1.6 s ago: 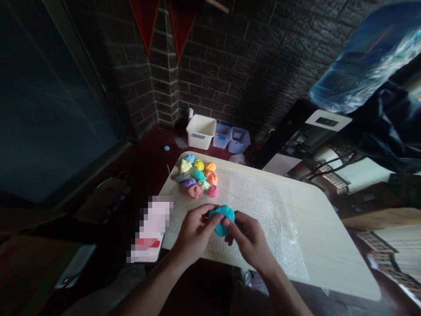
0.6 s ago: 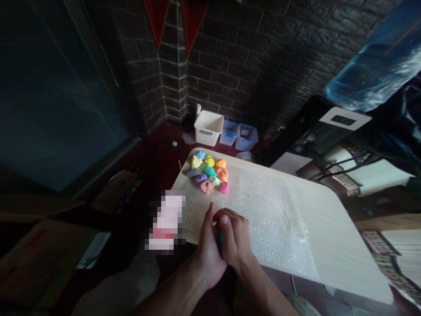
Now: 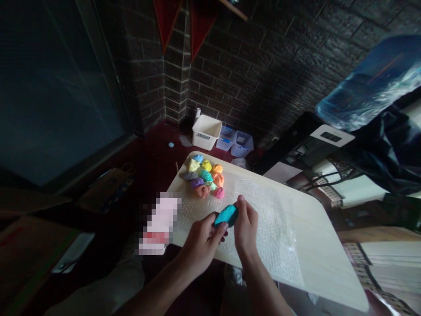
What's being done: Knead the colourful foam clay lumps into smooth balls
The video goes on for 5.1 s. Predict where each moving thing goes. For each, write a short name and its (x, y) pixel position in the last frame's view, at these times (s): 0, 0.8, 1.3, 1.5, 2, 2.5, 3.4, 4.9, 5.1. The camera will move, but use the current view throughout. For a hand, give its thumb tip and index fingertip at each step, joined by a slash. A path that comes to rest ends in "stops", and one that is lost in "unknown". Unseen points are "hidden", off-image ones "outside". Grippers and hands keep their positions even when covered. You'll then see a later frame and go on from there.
teal foam clay lump: (226, 216) (236, 230) (242, 237) (241, 236) (238, 238) (238, 242) (238, 241) (233, 240) (233, 240)
left hand: (232, 225)/(228, 231) (243, 225)/(234, 223) (249, 240)/(243, 239) (250, 240)/(246, 232) (249, 240)/(245, 236) (245, 228)/(243, 228) (243, 226)/(241, 235) (231, 222)/(231, 236) (232, 222)/(232, 237)
right hand: (243, 194)/(234, 212) (252, 220)/(234, 213) (265, 235)/(234, 225) (258, 229)/(232, 226) (251, 218)/(223, 214) (254, 219)/(228, 227) (259, 210)/(231, 226) (236, 212)/(229, 238) (236, 211)/(230, 238)

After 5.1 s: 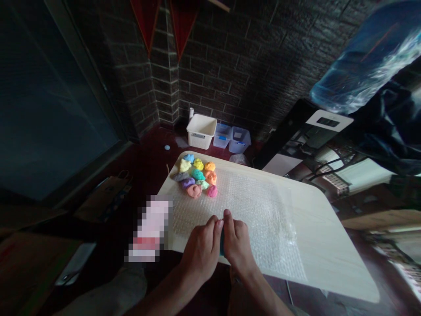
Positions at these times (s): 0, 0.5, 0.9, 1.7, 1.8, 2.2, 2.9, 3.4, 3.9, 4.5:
teal foam clay lump: (222, 240) (218, 235) (221, 237) (211, 224) (211, 228) (211, 233) (218, 234) (214, 237) (222, 219) (224, 226)
left hand: (221, 221)/(222, 236) (217, 215)/(221, 231) (216, 213)/(214, 235) (203, 201)/(204, 221) (204, 202)/(204, 222) (206, 204)/(207, 224) (215, 212)/(218, 233) (215, 211)/(218, 227) (228, 226)/(220, 224) (231, 234)/(223, 233)
right hand: (224, 209)/(221, 237) (221, 211)/(217, 237) (227, 210)/(225, 237) (209, 226)/(211, 238) (206, 230)/(210, 241) (209, 222)/(209, 238) (220, 207)/(217, 232) (217, 208)/(214, 231) (236, 205)/(228, 221) (226, 212)/(224, 223)

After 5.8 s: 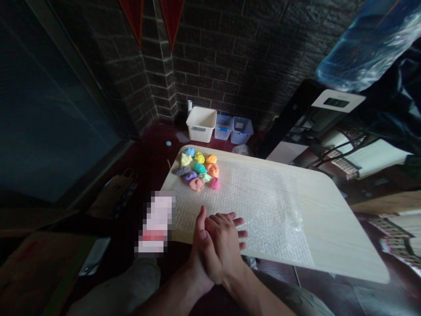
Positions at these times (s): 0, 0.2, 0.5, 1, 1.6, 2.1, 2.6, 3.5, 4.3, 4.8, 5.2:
teal foam clay lump: hidden hidden hidden (232, 217) (227, 220) (222, 222) (221, 232) (226, 218) (226, 224) (226, 228) (224, 234)
right hand: (200, 233)/(199, 241) (200, 237)/(200, 245) (204, 237)/(203, 247) (238, 191)/(236, 212) (231, 196)/(234, 221) (227, 201)/(227, 225) (219, 206)/(219, 227) (232, 202)/(226, 199) (224, 217)/(220, 208) (221, 220)/(216, 207) (222, 218)/(213, 208)

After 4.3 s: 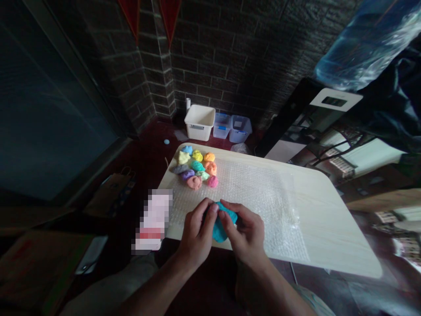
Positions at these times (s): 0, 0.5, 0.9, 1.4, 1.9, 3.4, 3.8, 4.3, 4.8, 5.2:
teal foam clay lump: (223, 221) (222, 226) (221, 231) (223, 234) (224, 218) (215, 221) (216, 220) (215, 216) (213, 219) (216, 215)
left hand: (216, 205)/(216, 220) (215, 207)/(215, 224) (213, 209)/(216, 218) (211, 212)/(214, 218) (215, 210)/(219, 213) (222, 204)/(220, 217) (219, 203)/(219, 209) (220, 203)/(218, 209) (220, 206)/(217, 219) (225, 205)/(221, 216)
right hand: (221, 215)/(217, 206) (218, 218)/(213, 205) (218, 216)/(210, 205) (219, 220)/(211, 209) (229, 211)/(225, 200) (226, 218)/(222, 197) (222, 216)/(217, 199) (224, 216)/(220, 197) (221, 216)/(215, 199) (224, 218)/(222, 197)

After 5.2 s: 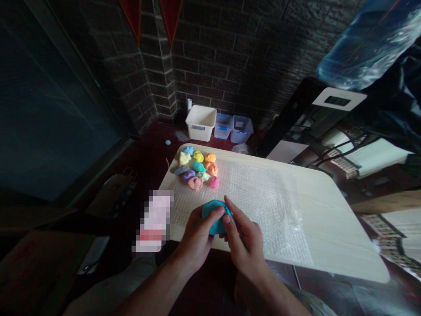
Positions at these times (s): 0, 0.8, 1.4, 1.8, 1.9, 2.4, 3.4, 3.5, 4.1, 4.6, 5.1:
teal foam clay lump: (216, 217) (214, 219) (216, 220) (217, 220) (217, 220) (217, 219) (224, 217) (224, 218) (221, 222) stops
left hand: (226, 206)/(222, 218) (220, 205)/(218, 216) (218, 204)/(219, 215) (217, 203)/(219, 216) (214, 202)/(216, 210) (215, 203)/(215, 214) (225, 209)/(222, 217) (223, 208)/(220, 218) (220, 210)/(216, 219) (223, 212)/(219, 221) (221, 211)/(218, 222)
right hand: (225, 220)/(223, 199) (225, 221)/(220, 199) (224, 221)/(219, 200) (223, 223)/(219, 202) (223, 223)/(220, 200) (222, 223)/(219, 201) (228, 219)/(224, 200) (226, 219)/(222, 201) (224, 222)/(217, 204) stops

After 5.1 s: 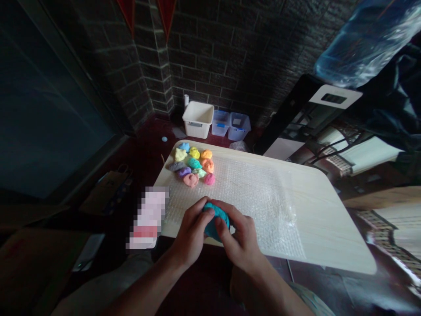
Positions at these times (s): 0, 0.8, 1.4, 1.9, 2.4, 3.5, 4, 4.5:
teal foam clay lump: (216, 220) (219, 220) (225, 220) (225, 223) (227, 229) (222, 219) (220, 219) (218, 219)
left hand: (216, 208)/(213, 218) (220, 206)/(217, 218) (223, 208)/(221, 219) (224, 209)/(221, 220) (226, 212)/(222, 227) (223, 208)/(223, 215) (222, 209)/(221, 215) (223, 206)/(219, 215)
right hand: (218, 221)/(211, 203) (218, 220)/(214, 201) (224, 217)/(218, 203) (223, 218)/(217, 206) (227, 217)/(217, 207) (226, 215)/(221, 200) (225, 216)/(216, 205) (222, 217)/(214, 204)

